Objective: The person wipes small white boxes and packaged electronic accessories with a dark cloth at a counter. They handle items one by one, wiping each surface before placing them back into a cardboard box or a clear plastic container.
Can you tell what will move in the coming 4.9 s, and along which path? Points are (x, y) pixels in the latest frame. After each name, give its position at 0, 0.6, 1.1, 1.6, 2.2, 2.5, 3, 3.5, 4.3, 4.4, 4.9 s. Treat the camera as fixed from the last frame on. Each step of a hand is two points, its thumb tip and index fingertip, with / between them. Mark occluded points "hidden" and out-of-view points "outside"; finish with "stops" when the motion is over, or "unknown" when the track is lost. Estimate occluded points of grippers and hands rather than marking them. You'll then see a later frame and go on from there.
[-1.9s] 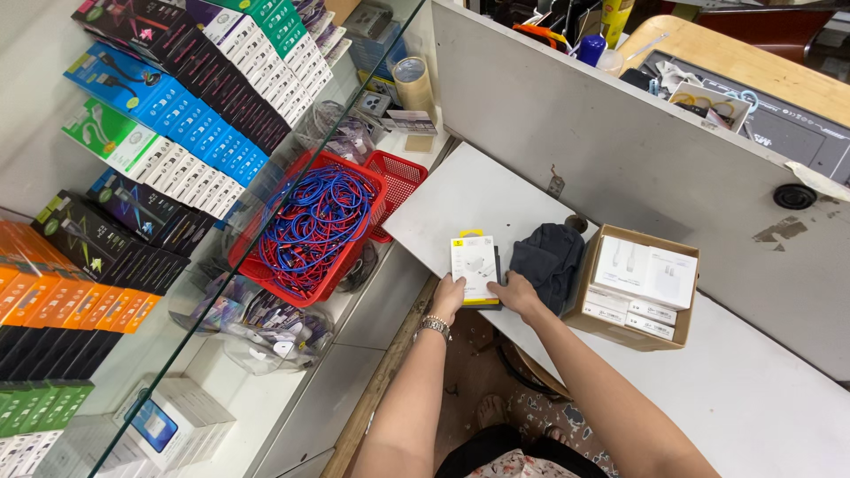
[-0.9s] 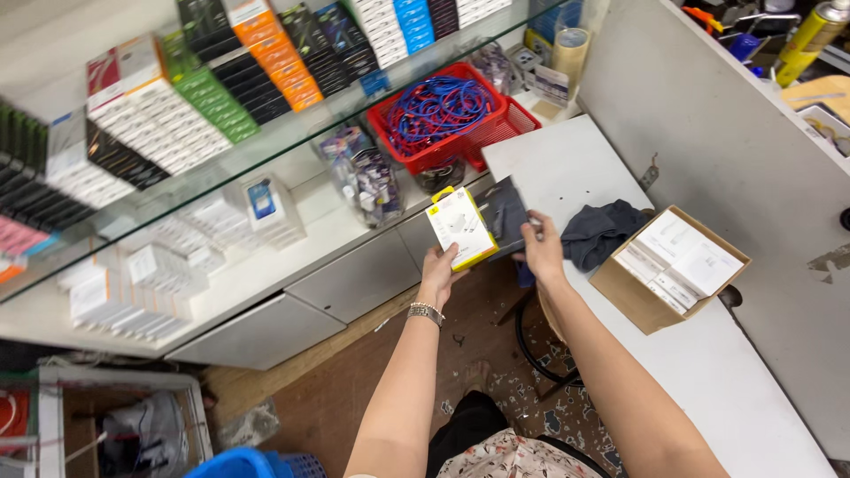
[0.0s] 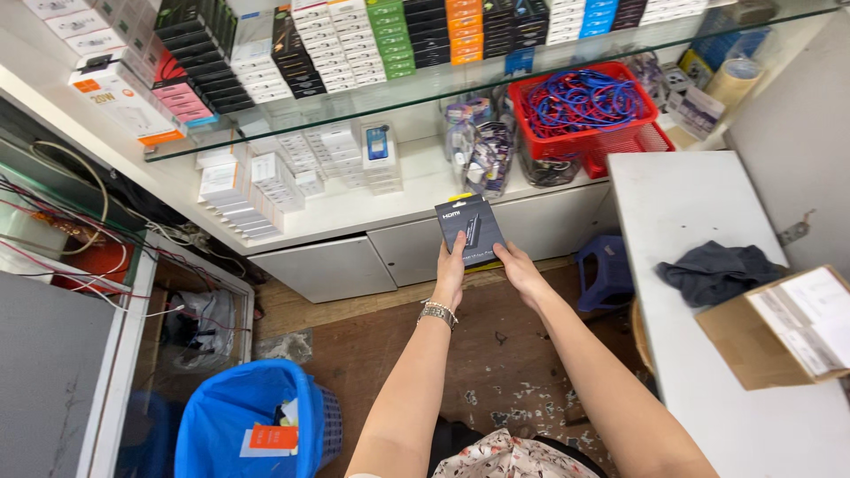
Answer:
white and yellow accessory package: (481, 264) (402, 229) (383, 202) (363, 166) (364, 159) (366, 169) stops
dark grey HDMI package: (471, 230) (397, 196) (378, 172) (361, 139) (360, 131) (361, 148) stops
left hand: (462, 231)/(456, 228) (386, 215)/(382, 208) (367, 186)/(367, 185) (348, 166)/(347, 171) (357, 157)/(369, 166) (362, 175)/(373, 178) (402, 179)/(411, 181) (475, 190)/(483, 194) (664, 279)/(675, 288) (676, 282)/(686, 290) (684, 256)/(683, 253)
right hand: (496, 245)/(492, 241) (420, 211)/(420, 211) (401, 189)/(400, 190) (378, 152)/(380, 151) (388, 143)/(394, 145) (394, 164)/(394, 166) (428, 174)/(423, 177) (501, 200)/(494, 197) (703, 311)/(690, 299) (718, 320)/(704, 309) (755, 280)/(743, 274)

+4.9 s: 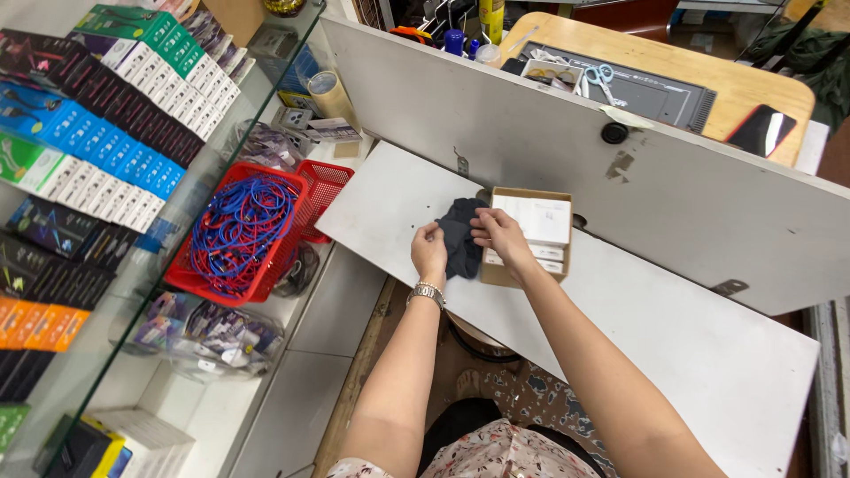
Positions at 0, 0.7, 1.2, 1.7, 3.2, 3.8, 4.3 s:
dark grey cloth: (461, 238) (465, 254) (581, 286) (629, 243) (609, 241) (603, 242) (574, 225)
small white box: (550, 220) (550, 220) (562, 219) (586, 224) (597, 223) (594, 231) (565, 207)
left hand: (440, 229)/(437, 226) (453, 216)/(451, 225) (544, 247)/(537, 197) (562, 257)/(563, 200) (579, 235)/(556, 187) (581, 256)/(589, 209) (536, 202)/(549, 199)
right hand: (486, 214)/(478, 213) (459, 255)/(464, 218) (585, 239)/(575, 244) (647, 218)/(640, 219) (626, 207)/(628, 196) (609, 212)/(610, 212) (574, 231)/(576, 227)

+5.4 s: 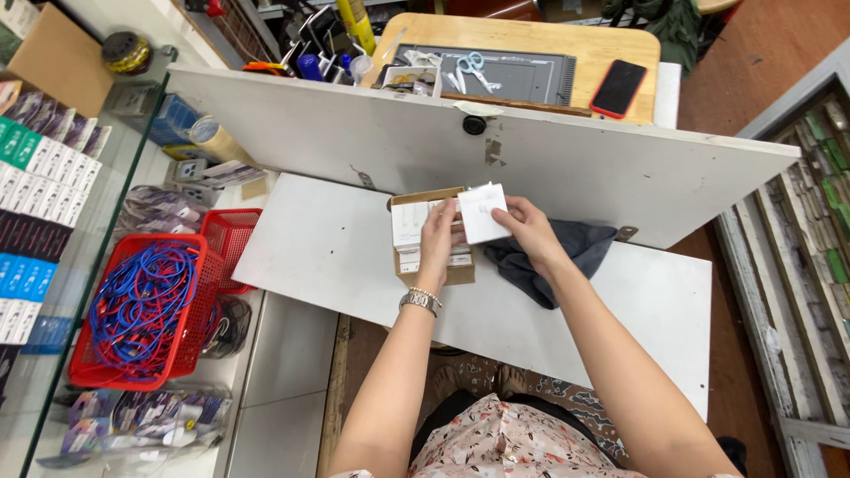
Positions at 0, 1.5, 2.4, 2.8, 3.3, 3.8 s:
dark grey cloth: (564, 255) (564, 255) (487, 234) (495, 237) (503, 237) (518, 230)
small white box: (483, 214) (374, 275) stops
stack of slim white boxes: (412, 223) (454, 204) (466, 230) (473, 225) (478, 224) (477, 219)
left hand: (451, 205)/(455, 201) (444, 193)/(454, 188) (460, 206)/(465, 201) (477, 209)/(476, 201) (496, 237)/(481, 197) (481, 225)/(463, 201)
right hand: (496, 211)/(497, 201) (494, 194)/(486, 189) (478, 221)/(485, 198) (489, 215)/(499, 192) (489, 207)/(495, 194) (516, 191)/(526, 185)

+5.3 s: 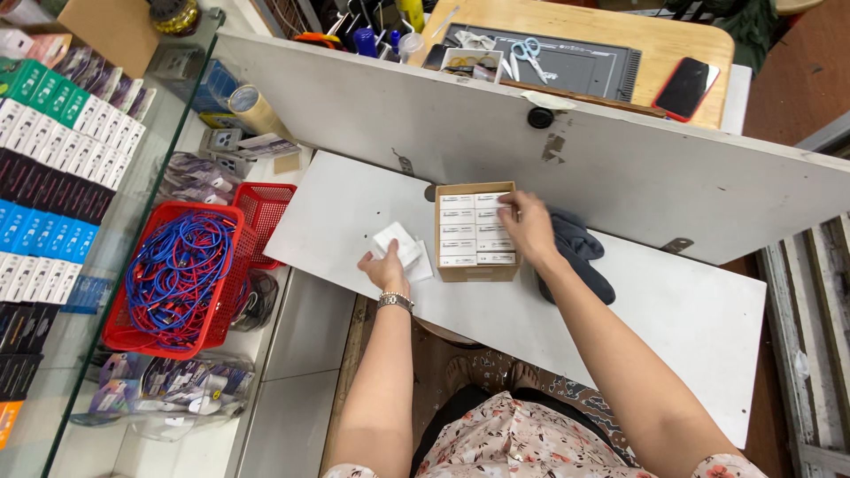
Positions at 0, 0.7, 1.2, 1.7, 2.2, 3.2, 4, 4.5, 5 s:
dark grey cloth: (578, 256) (511, 201) (450, 235) (462, 234) (445, 231) (473, 211) (512, 218) (487, 267) (587, 243)
open cardboard box of white boxes: (477, 232) (468, 230) (466, 232) (471, 228) (476, 230) (479, 231) (486, 235) (495, 238) (504, 230)
left hand: (395, 241)/(368, 253) (430, 221)/(429, 208) (430, 224)/(430, 207) (433, 223)/(431, 208) (432, 225)/(432, 208) (441, 228)/(438, 211) (449, 225)/(445, 214) (449, 228)/(451, 219) (457, 229)/(450, 230)
right hand: (501, 212)/(503, 201) (519, 211)/(516, 183) (469, 263)/(451, 247) (472, 260)/(475, 242) (445, 248)/(456, 231) (463, 225)/(453, 212) (496, 232)/(500, 222) (458, 249)/(469, 241) (573, 219)/(593, 211)

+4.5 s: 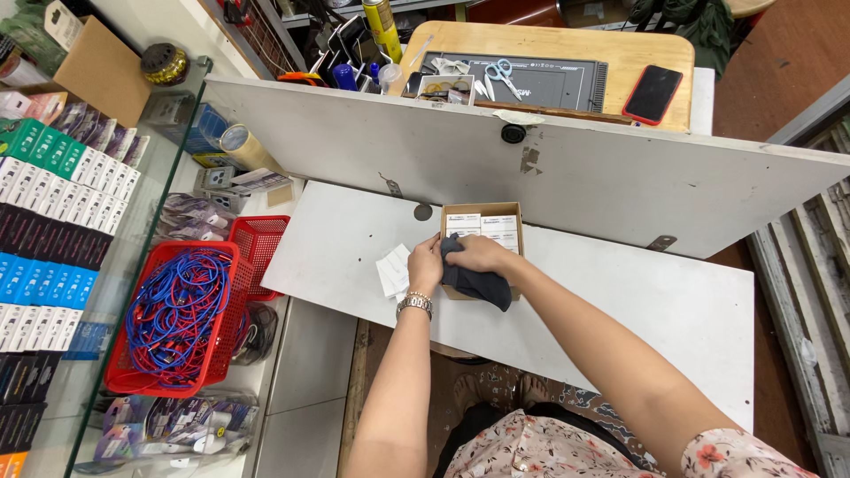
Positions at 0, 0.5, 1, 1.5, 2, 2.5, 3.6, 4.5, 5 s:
dark grey cloth: (475, 275) (571, 245) (561, 263) stops
small white box: (400, 293) (400, 293) (400, 293) (400, 293) (400, 293) (400, 293) (404, 270) (398, 204) (502, 212)
stack of slim white boxes: (393, 270) (393, 270) (393, 270) (394, 263) (389, 235) (471, 219) (454, 219) (454, 219) (473, 221)
left hand: (438, 241)/(439, 232) (445, 241)/(439, 243) (375, 276)/(368, 274) (381, 271)/(374, 274) (372, 229)/(386, 239) (432, 219)/(439, 221) (385, 250)/(375, 246) (378, 217)/(385, 210) (483, 245)/(455, 202)
right hand: (447, 260)/(458, 252) (556, 222)/(576, 214) (459, 198)/(461, 199) (408, 263)/(416, 257) (407, 230)/(413, 234) (484, 218)/(489, 208) (411, 228)/(413, 224) (406, 214)/(421, 196) (512, 217)/(525, 201)

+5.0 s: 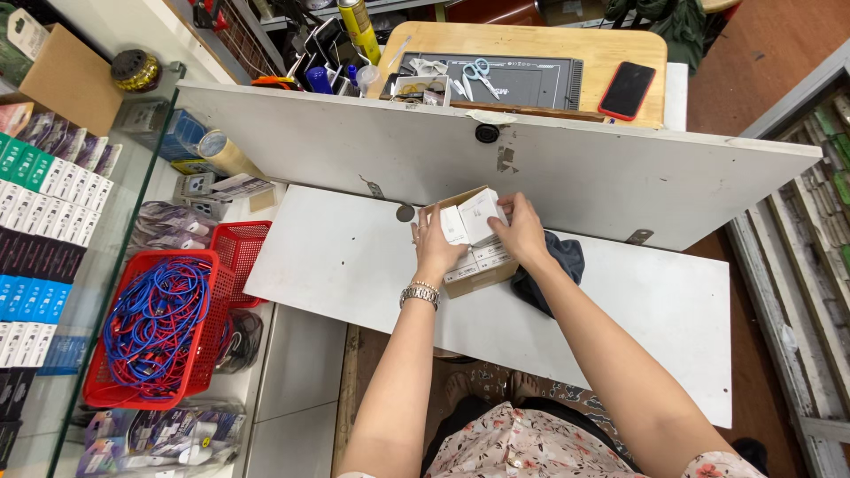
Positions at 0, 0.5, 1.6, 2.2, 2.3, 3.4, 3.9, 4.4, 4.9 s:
open cardboard box of white boxes: (471, 244) (471, 244) (471, 244) (471, 244) (471, 244) (463, 247) (375, 300) (253, 457) outside
stack of slim white boxes: (452, 226) (451, 227) (450, 227) (449, 228) (448, 228) (435, 237) stops
left hand: (465, 248)/(435, 206) (461, 253)/(434, 210) (461, 254)/(438, 211) (465, 254)/(439, 208) (472, 251)/(451, 205) (426, 246)/(430, 248) (342, 313)/(347, 315) outside/(229, 477) outside
right hand: (492, 219)/(504, 203) (496, 215)/(499, 211) (494, 210)/(508, 189) (488, 221)/(495, 197) (488, 223)/(495, 196) (491, 242)/(489, 227) (398, 288)/(396, 259) (275, 429)/(269, 390) outside/(182, 471)

